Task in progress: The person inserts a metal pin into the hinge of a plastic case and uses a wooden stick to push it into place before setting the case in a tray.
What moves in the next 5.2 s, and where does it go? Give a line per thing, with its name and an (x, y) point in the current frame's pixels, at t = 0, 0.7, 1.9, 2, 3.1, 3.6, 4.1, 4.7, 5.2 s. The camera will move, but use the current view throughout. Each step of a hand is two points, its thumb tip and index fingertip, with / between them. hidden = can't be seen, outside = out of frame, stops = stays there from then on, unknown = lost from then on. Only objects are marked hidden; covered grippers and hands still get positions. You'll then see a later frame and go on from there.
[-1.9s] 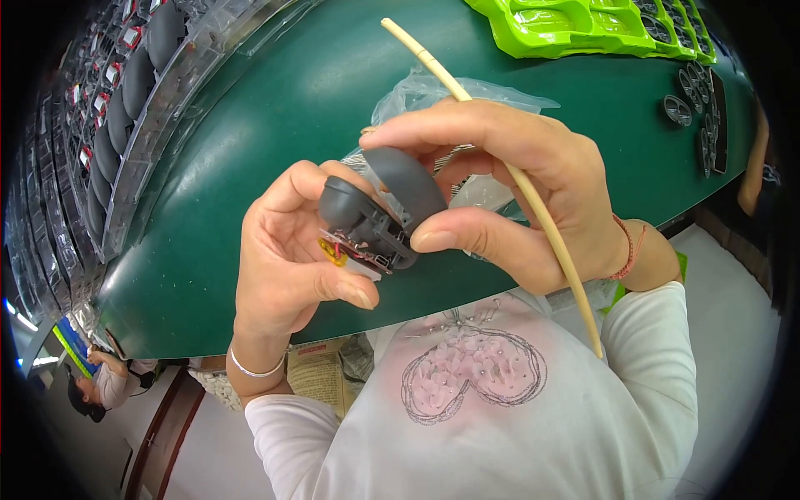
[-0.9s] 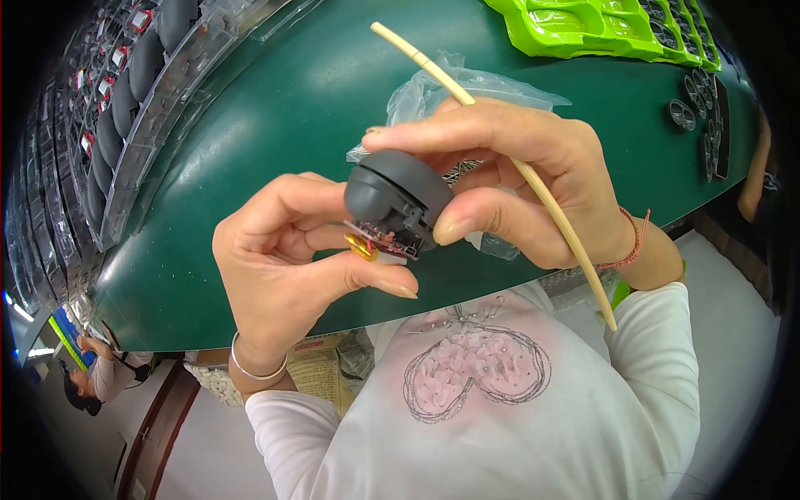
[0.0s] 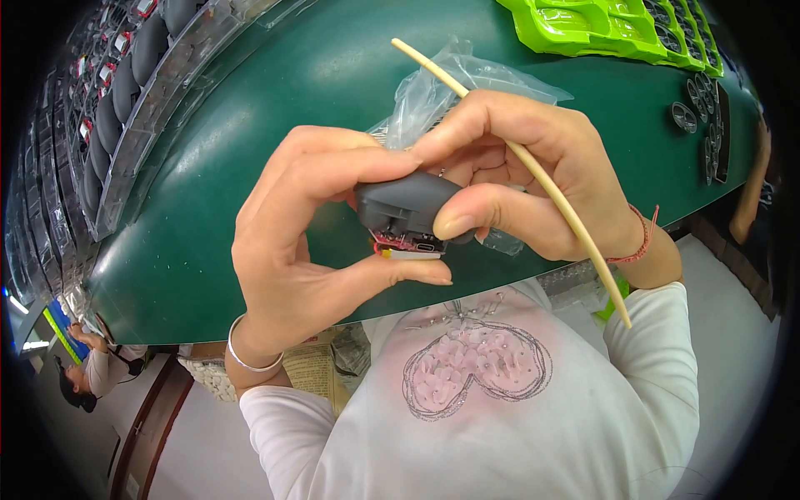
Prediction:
wooden stick: (535, 169) (513, 168) (538, 127) (535, 124) (580, 142) (576, 152) (567, 139) (574, 101) (549, 79)
dark case body with circuit board: (408, 229) (397, 221) (362, 177) (364, 177) (395, 217) (410, 224) (396, 214) (368, 203) (360, 215)
dark gray oval case lid: (410, 194) (395, 184) (355, 139) (356, 139) (393, 175) (406, 182) (388, 172) (359, 157) (349, 165)
thin metal hinge pin: hidden hidden hidden hidden (448, 183) (452, 192) (434, 170) (410, 149) (407, 153)
left hand: (429, 280)/(394, 153) (424, 264)/(377, 166) (391, 208)/(325, 136) (389, 206)/(327, 136) (434, 263)/(370, 166) (448, 276)/(386, 174) (439, 251)/(370, 161) (417, 240)/(329, 145) (411, 255)/(315, 158)
right hand: (446, 218)/(405, 142) (446, 223)/(414, 147) (476, 163)/(464, 143) (478, 158)/(466, 142) (459, 211)/(486, 168) (461, 232)/(486, 187) (455, 187)/(447, 148) (664, 157)/outside (593, 32)/(518, 58)

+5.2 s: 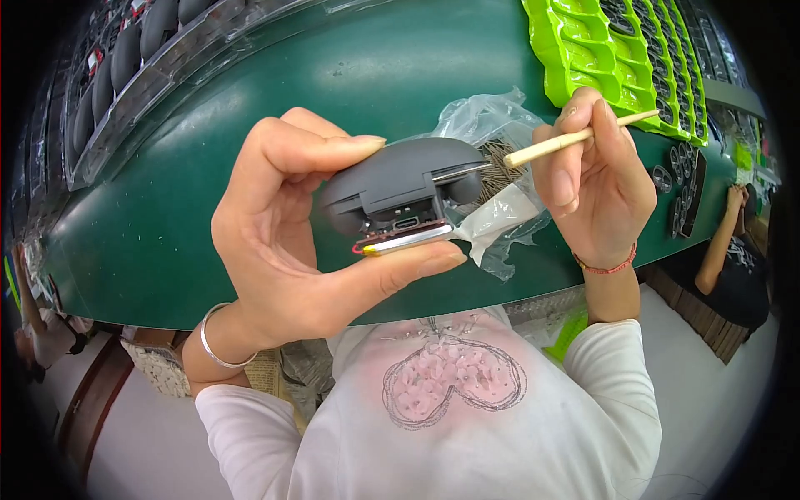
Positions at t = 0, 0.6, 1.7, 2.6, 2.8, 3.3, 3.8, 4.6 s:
wooden stick: (578, 136) (564, 135) (545, 148) (557, 158) (551, 157) (558, 172) (608, 121) (587, 153)
dark case body with circuit board: (402, 217) (410, 215) (416, 209) (419, 213) (418, 213) (426, 220) (432, 217) (416, 220)
dark gray oval case lid: (402, 167) (405, 167) (411, 164) (414, 166) (413, 167) (422, 175) (439, 171) (424, 179)
left hand: (436, 264)/(376, 152) (428, 254)/(374, 150) (434, 240)/(385, 147) (437, 245)/(386, 149) (437, 247)/(386, 152) (437, 254)/(395, 157) (455, 299)/(414, 154) (441, 268)/(393, 159)
right hand: (619, 107)/(563, 115) (611, 105)/(555, 118) (596, 120)/(537, 127) (609, 147)/(548, 147) (604, 144)/(543, 149) (608, 167)/(550, 165) (654, 135)/(606, 95) (630, 145)/(572, 138)

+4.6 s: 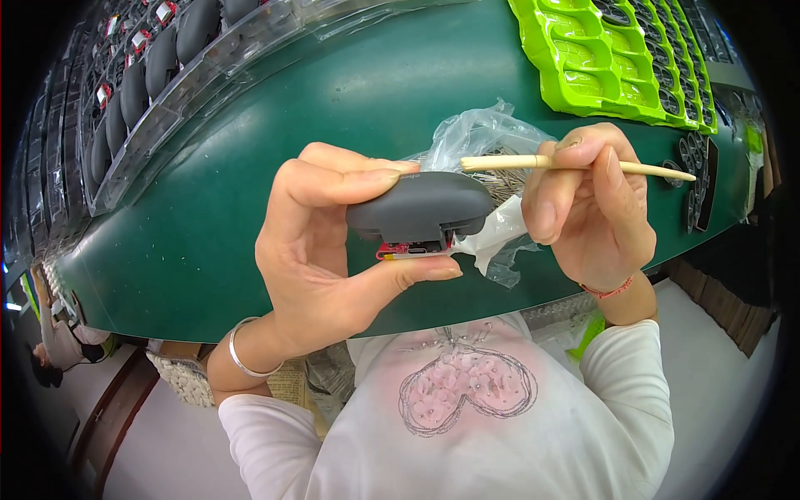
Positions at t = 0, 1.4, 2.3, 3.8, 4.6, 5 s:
wooden stick: (578, 164) (558, 253) (532, 232) (563, 216) (562, 215) (578, 175)
dark case body with circuit board: (416, 240) (457, 236) (471, 245) hidden hidden outside
dark gray oval case lid: (421, 201) (449, 191) (450, 212) hidden hidden outside
dark case body with circuit board: hidden hidden hidden hidden outside (440, 122)
left hand: (446, 283)/(388, 187) (420, 237)/(384, 183) (439, 252)/(436, 178) outside outside (429, 124)/(413, 36)
right hand: (623, 150)/(560, 152) (459, 248)/(485, 227) (472, 254)/(480, 219) (513, 188)/(503, 163) (508, 186)/(500, 164) (528, 168)/(520, 110)

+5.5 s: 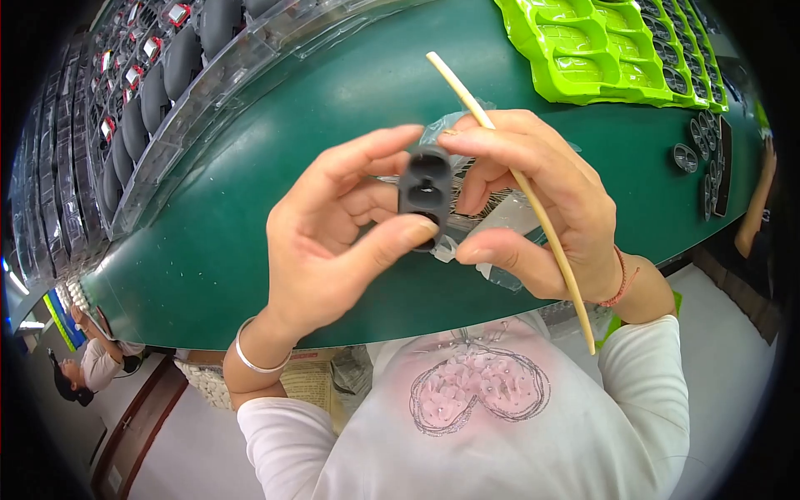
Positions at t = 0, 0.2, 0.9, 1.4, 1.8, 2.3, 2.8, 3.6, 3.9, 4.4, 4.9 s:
wooden stick: (528, 190) (528, 197) (537, 185) (678, 103) (629, 25) (576, 127) (567, 164) (560, 166) (562, 175) (541, 182) (547, 196)
dark case body with circuit board: (426, 194) (452, 209) (449, 218) (383, 165) (381, 160) (386, 212) (400, 200) (403, 193) (426, 223) (398, 210) (414, 206)
dark gray oval case lid: hidden hidden hidden hidden outside (478, 151) (473, 154) (467, 150) (458, 152) (473, 167) (478, 195)
left hand: (422, 225)/(397, 121) (432, 236)/(426, 168) (401, 182)/(424, 172) (367, 189)/(383, 136) (353, 172)/(379, 126) (336, 230)/(404, 156) (354, 205)/(413, 158) (390, 227)/(404, 153) (424, 257)/(395, 204) (385, 256)/(397, 170) (384, 238)/(415, 160)
right hand: (460, 245)/(452, 141) (463, 247)/(455, 153) (488, 208)/(453, 168) (638, 28)/(631, 24) (616, 3)/outside (504, 182)/(501, 131) (481, 185)/(477, 148) (476, 186)/(476, 147) (480, 175)/(460, 107) (475, 195)/(441, 114) (491, 230)/(443, 140)

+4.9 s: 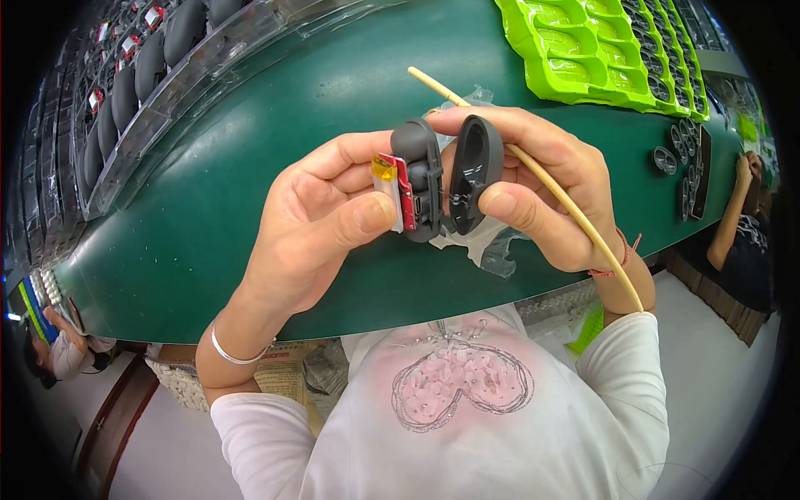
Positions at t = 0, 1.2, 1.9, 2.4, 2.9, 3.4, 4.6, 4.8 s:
wooden stick: (542, 175) (532, 203) (526, 208) (523, 211) (507, 223) (571, 178) (534, 165) (542, 179)
dark case body with circuit board: (411, 181) (423, 204) (423, 218) (418, 212) (412, 234) (372, 192) (361, 174) (361, 176)
dark gray oval case lid: (476, 172) (469, 181) (448, 189) (424, 177) (415, 205) (376, 156) (358, 140) (358, 141)
left hand: (387, 205)/(410, 142) (404, 275)/(415, 174) (407, 259)/(389, 182) (429, 260)/(388, 158) (421, 264)/(406, 183) (395, 220)/(352, 134) (390, 212)/(345, 131) (387, 211)/(343, 128)
right hand: (492, 203)/(441, 122) (471, 226)/(446, 145) (473, 260)/(418, 168) (467, 217)/(421, 148) (453, 256)/(424, 166) (486, 219)/(476, 149) (489, 209)/(491, 165) (525, 233)/(514, 190)

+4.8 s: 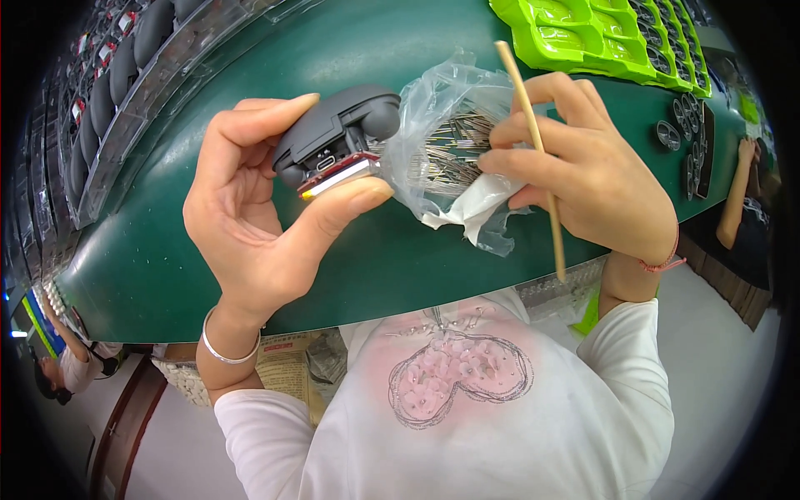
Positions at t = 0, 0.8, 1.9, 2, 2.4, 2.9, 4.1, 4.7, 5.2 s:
wooden stick: (540, 152) (500, 137) (591, 177) (588, 178) (584, 175) (577, 175) (719, 301) (734, 306) (632, 140)
dark case body with circuit board: (335, 155) (314, 144) (403, 216) (402, 216) (400, 215) hidden (381, 186) (375, 190) (387, 191)
dark gray oval case lid: (330, 117) (303, 105) (408, 177) (407, 178) (405, 175) hidden (378, 148) (372, 153) (386, 152)
thin metal hinge pin: hidden hidden (449, 188) (448, 190) (446, 193) (439, 195) (426, 142) (419, 147) (435, 148)
left hand: (366, 192)/(314, 106) (346, 180)/(290, 94) (435, 274)/(394, 152) stops
right hand: (524, 212)/(509, 165) (461, 171)/(458, 133) (461, 218)/(496, 178) (458, 219)/(494, 181) (456, 221)/(489, 181) (453, 221)/(482, 184) outside (635, 465)/(637, 474) (756, 188)/(630, 183)

